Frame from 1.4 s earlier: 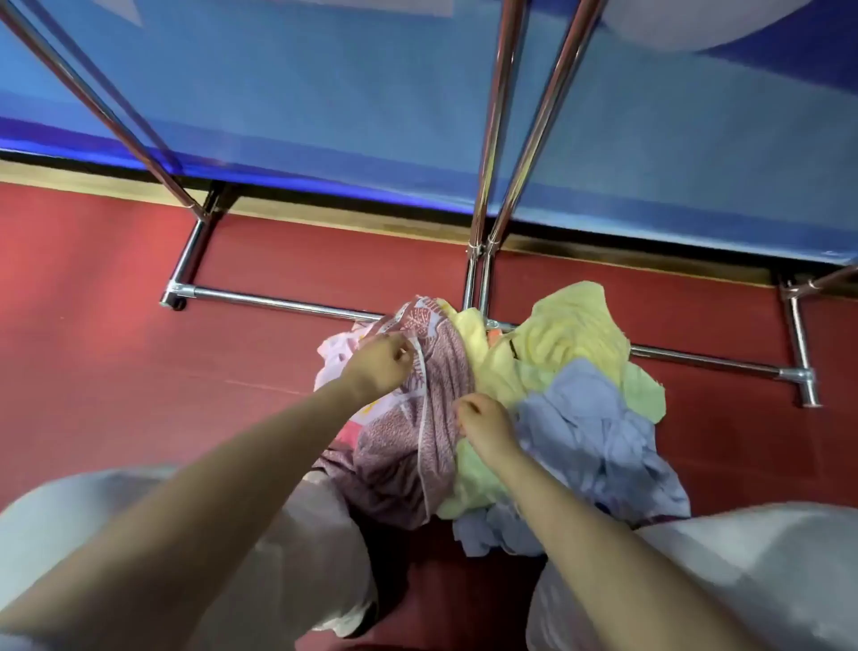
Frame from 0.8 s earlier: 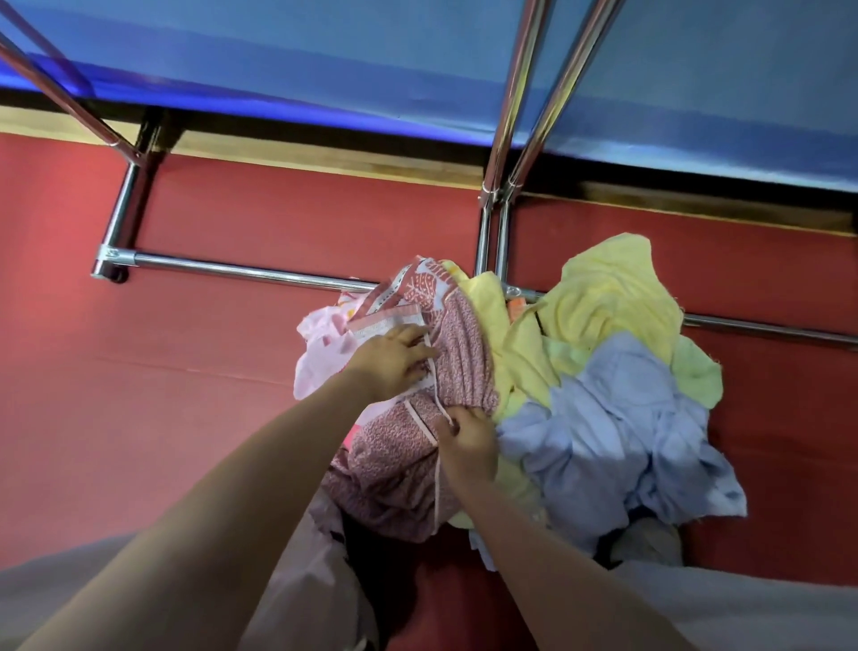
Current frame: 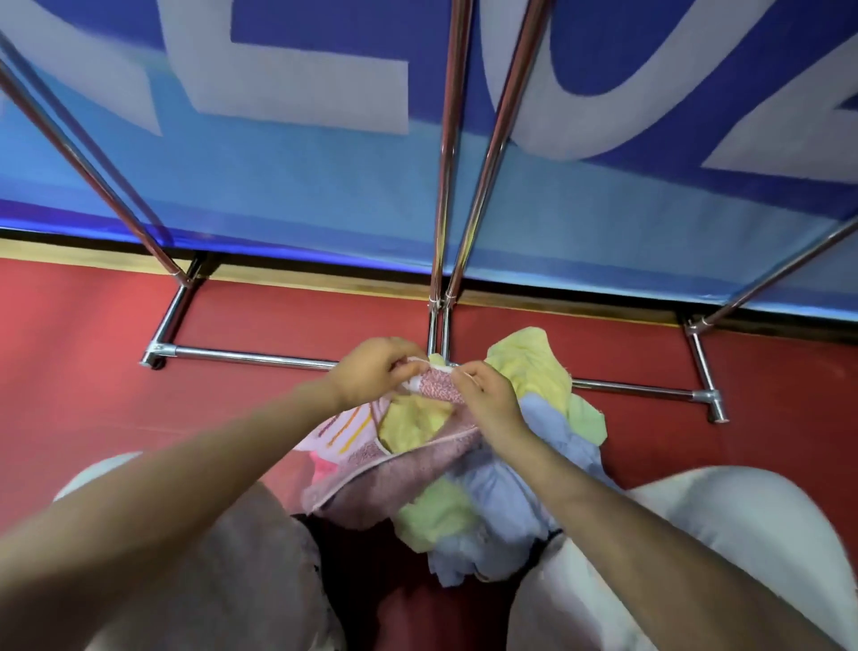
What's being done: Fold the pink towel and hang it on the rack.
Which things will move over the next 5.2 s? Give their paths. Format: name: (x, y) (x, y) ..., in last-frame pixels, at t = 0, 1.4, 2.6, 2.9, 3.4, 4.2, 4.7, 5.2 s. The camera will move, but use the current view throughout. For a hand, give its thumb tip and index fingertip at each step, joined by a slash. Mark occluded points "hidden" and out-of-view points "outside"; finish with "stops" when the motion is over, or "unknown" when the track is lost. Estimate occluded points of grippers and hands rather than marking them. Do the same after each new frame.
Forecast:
pink patterned towel: (389, 470) (528, 435) (481, 462) (498, 462) (506, 469) (480, 467) (488, 471) (474, 469)
left hand: (425, 364)/(425, 364) (414, 323)/(432, 328) (330, 338)/(348, 355) (436, 355)/(444, 357) (507, 401)/(514, 397) (425, 380)/(432, 395) (454, 396)/(459, 407) (434, 375)/(446, 389)
right hand: (454, 375)/(451, 379) (625, 401)/(610, 395) (556, 419)/(548, 423) (564, 398)/(552, 408) (548, 388)/(540, 383) (540, 422)/(535, 413) (573, 415)/(554, 407) (532, 426)/(527, 439)

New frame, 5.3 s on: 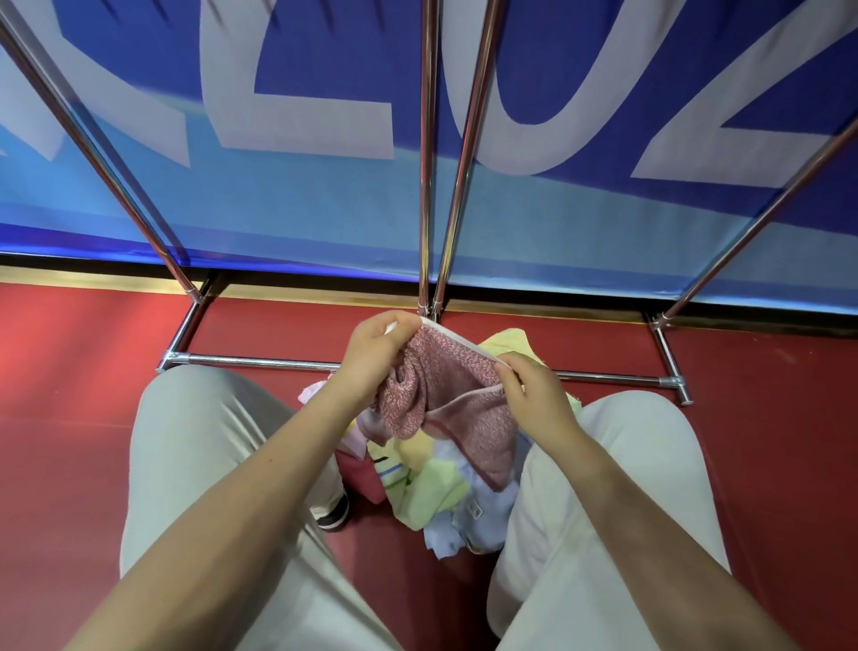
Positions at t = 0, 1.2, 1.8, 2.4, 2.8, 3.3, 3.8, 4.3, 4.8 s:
pink patterned towel: (449, 393) (434, 380) (467, 383) (446, 434) (441, 416) (459, 409) (476, 405) (455, 401) (459, 399)
left hand: (415, 320)/(423, 328) (325, 297)/(322, 317) (345, 316)/(353, 333) (407, 300)/(403, 324) (414, 322)/(414, 335) (435, 368)/(422, 368) (406, 340)/(407, 351) (394, 321)/(407, 333) (432, 321)/(451, 328)
right hand: (499, 364)/(491, 374) (538, 366)/(524, 362) (593, 350)/(579, 345) (437, 375)/(431, 358) (467, 355)/(460, 365) (532, 351)/(531, 371) (564, 356)/(559, 372) (561, 341)/(545, 346) (516, 332)/(502, 327)

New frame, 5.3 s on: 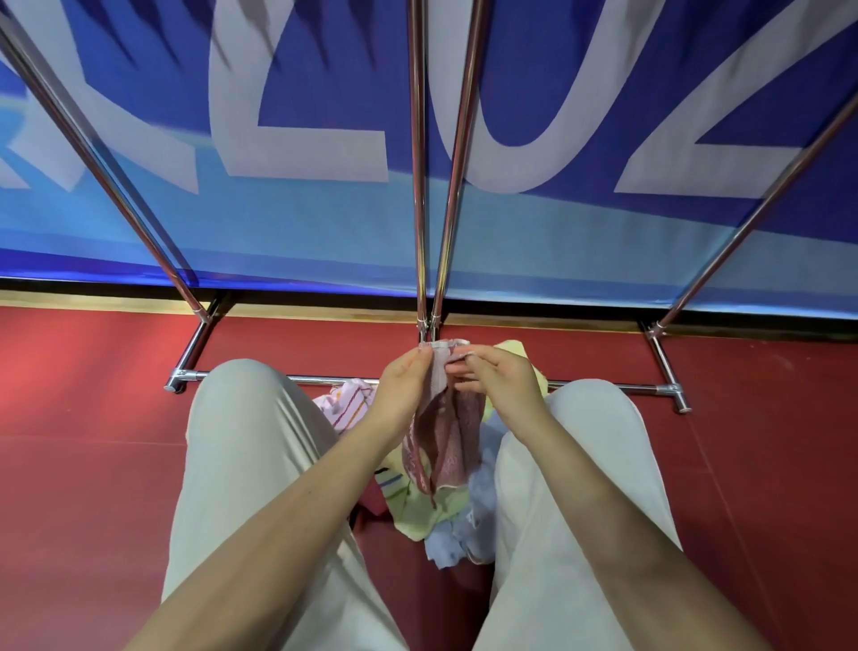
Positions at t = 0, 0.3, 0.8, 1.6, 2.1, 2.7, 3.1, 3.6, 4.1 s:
pink patterned towel: (445, 423) (443, 437) (445, 442) (459, 442) (464, 439) (459, 436) (432, 413) (405, 395) (401, 393)
left hand: (430, 347)/(455, 352) (425, 355)/(448, 354) (432, 358)/(449, 359) (460, 361)/(470, 373) (457, 363)/(473, 369) (433, 350)/(451, 359) (387, 324)/(407, 327) (315, 313)/(329, 319) (310, 310)/(331, 318)
right hand: (469, 358)/(451, 353) (470, 371)/(457, 361) (466, 378)/(468, 382) (468, 372)/(470, 373) (473, 369)/(473, 368) (455, 390)/(478, 396) (450, 407)/(479, 414) (455, 422)/(482, 430) (489, 409)/(492, 401)

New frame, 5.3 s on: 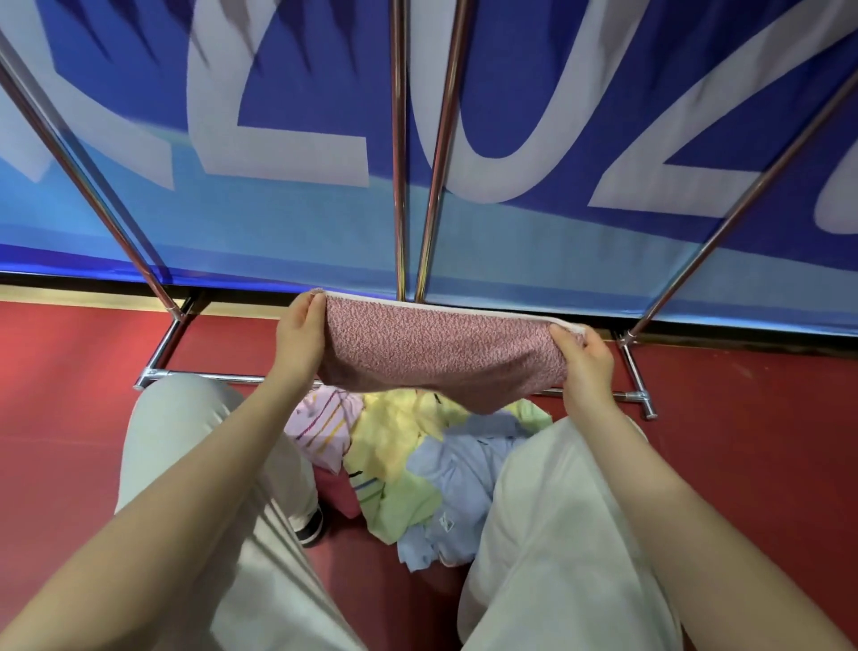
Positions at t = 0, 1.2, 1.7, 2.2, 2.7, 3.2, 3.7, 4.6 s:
pink patterned towel: (442, 352) (433, 385) (424, 393) (415, 407) (419, 414) (421, 415) (400, 402) (403, 399)
left hand: (319, 296)/(334, 302) (389, 332)/(405, 332) (404, 337)/(424, 332) (402, 346)/(420, 349) (405, 345)/(425, 346) (418, 347)/(435, 352) (388, 333)/(398, 322) (390, 338)/(398, 319)
right hand: (551, 329)/(558, 336) (480, 340)/(484, 357) (438, 343)/(424, 332) (420, 356)/(413, 345) (427, 353)/(423, 352) (433, 347)/(434, 352) (424, 378)/(428, 379) (439, 376)/(450, 373)

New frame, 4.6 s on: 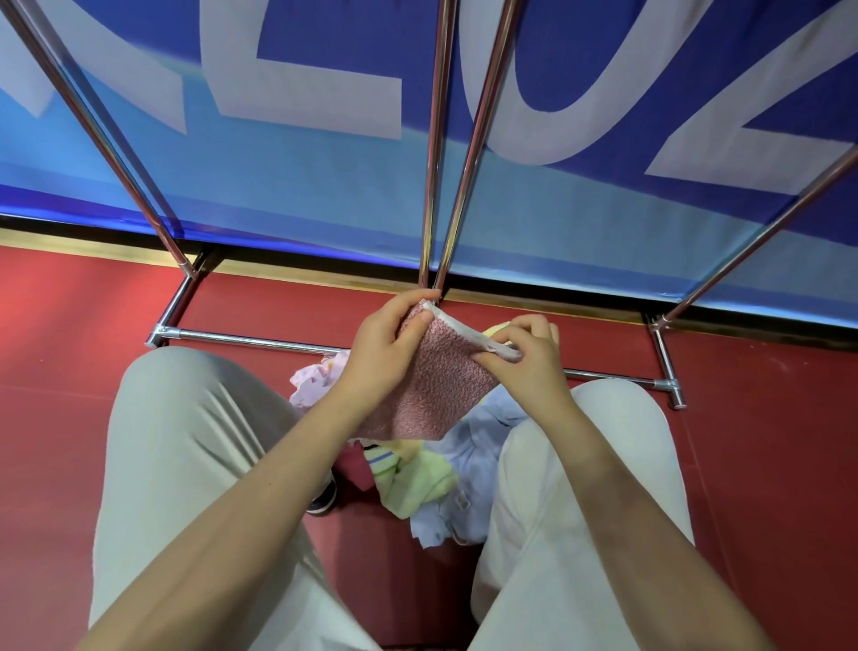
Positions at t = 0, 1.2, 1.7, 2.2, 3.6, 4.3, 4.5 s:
pink patterned towel: (436, 380) (451, 382) (455, 372) (459, 387) (453, 370) (370, 349) (357, 349)
left hand: (427, 312)/(437, 291) (407, 303)/(416, 288) (431, 308)/(435, 291) (437, 318)/(445, 305) (448, 293)/(457, 291) (329, 245)/(344, 241) (292, 249)/(311, 244)
right hand: (475, 357)/(488, 354) (499, 314)/(507, 312) (471, 317)/(494, 338) (489, 310)/(504, 331) (477, 309)/(467, 312) (377, 426)/(378, 394) (385, 426)/(385, 395)

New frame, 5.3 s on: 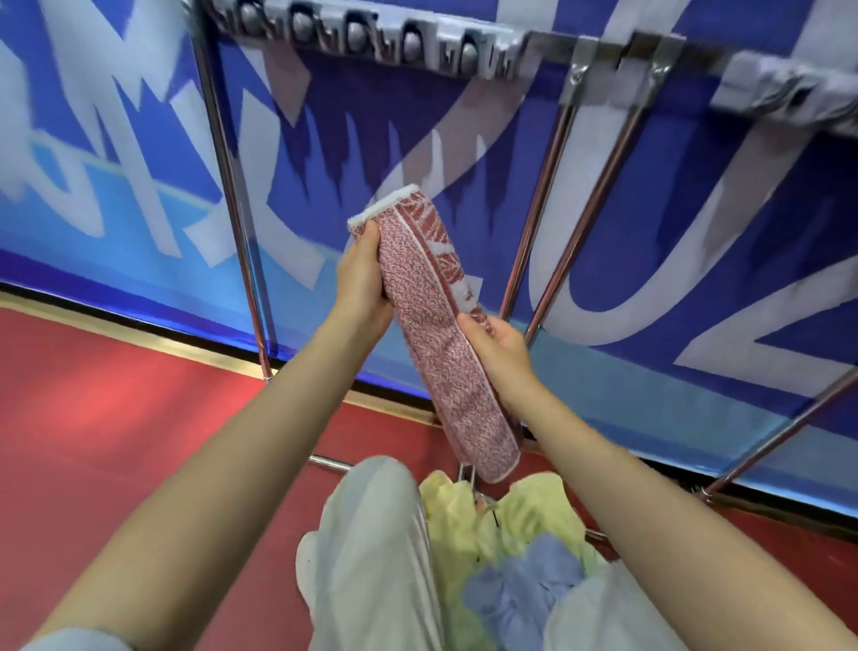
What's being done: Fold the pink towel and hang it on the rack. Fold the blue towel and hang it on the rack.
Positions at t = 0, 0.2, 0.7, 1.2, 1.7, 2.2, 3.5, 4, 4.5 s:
pink patterned towel: (440, 333) (424, 267) (384, 148) (255, 48) (241, 54) (236, 77) (253, 95) hidden hidden
light blue towel: (526, 591) (526, 591) (526, 591) (526, 591) (526, 591) (526, 591) (526, 591) (526, 591) (561, 527)
left hand: (379, 225)/(399, 227) (330, 174)/(347, 175) (262, 112)/(250, 98) outside/(188, 14) outside outside/(214, 21) (480, 301)/(492, 308) (479, 510)/(487, 516) (495, 560)/(497, 566)
right hand: (460, 319)/(453, 328) (445, 246)/(447, 264) (362, 81)/(386, 99) outside outside outside/(229, 10) (531, 356)/(519, 364) (543, 560)/(539, 579) (522, 602)/(526, 610)

